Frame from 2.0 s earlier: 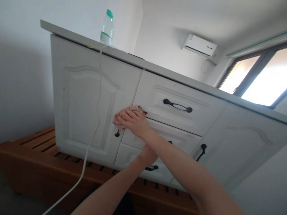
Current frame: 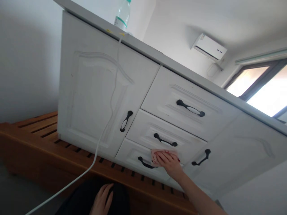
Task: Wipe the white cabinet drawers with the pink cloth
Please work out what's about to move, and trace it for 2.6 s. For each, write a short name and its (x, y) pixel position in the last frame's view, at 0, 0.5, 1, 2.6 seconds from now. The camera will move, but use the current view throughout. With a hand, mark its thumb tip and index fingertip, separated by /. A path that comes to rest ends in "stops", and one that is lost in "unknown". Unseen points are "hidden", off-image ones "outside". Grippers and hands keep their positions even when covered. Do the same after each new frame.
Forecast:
pink cloth: (162, 157) (162, 133) (161, 138) (169, 164)
left hand: (111, 193)/(113, 186) (113, 194)/(114, 186) (111, 194)/(112, 186) (119, 193)/(123, 180)
right hand: (162, 161)/(156, 158) (155, 138)/(151, 132) (161, 143)/(157, 135) (168, 168)/(163, 160)

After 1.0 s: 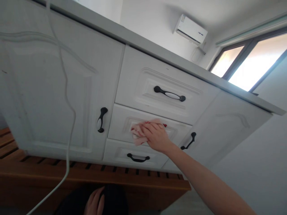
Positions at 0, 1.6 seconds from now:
pink cloth: (144, 131) (159, 154)
left hand: (102, 198)/(104, 190) (111, 195)/(113, 181)
right hand: (145, 137)/(140, 129) (158, 158)/(153, 152)

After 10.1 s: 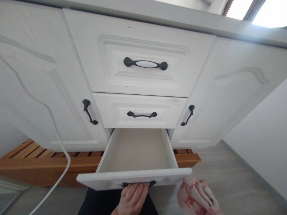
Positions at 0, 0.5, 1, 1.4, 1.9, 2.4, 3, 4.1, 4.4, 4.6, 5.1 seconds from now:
pink cloth: (196, 196) (184, 183) (145, 155) (118, 136) (125, 138) (165, 144) (112, 134) (154, 150) (164, 154) (169, 143) (161, 141)
white drawer with black handle: (137, 178) (139, 141) stops
left hand: (143, 194)/(149, 187) (140, 150)/(146, 143) (130, 160)/(137, 149) (120, 172)/(122, 165) stops
right hand: (206, 199)/(204, 187) (186, 185)/(188, 173) unknown

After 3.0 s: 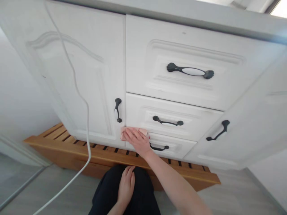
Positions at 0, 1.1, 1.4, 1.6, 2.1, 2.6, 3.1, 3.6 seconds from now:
pink cloth: (132, 134) (169, 158) (180, 166) (188, 155) (178, 151) (168, 162) (176, 159) (161, 145)
right hand: (132, 140)/(124, 134) (172, 162)/(163, 158) (185, 169)/(176, 161) (195, 164)/(193, 153) (182, 159)/(178, 150) (173, 172)/(169, 160) (177, 164)/(182, 154) (160, 153)/(158, 145)

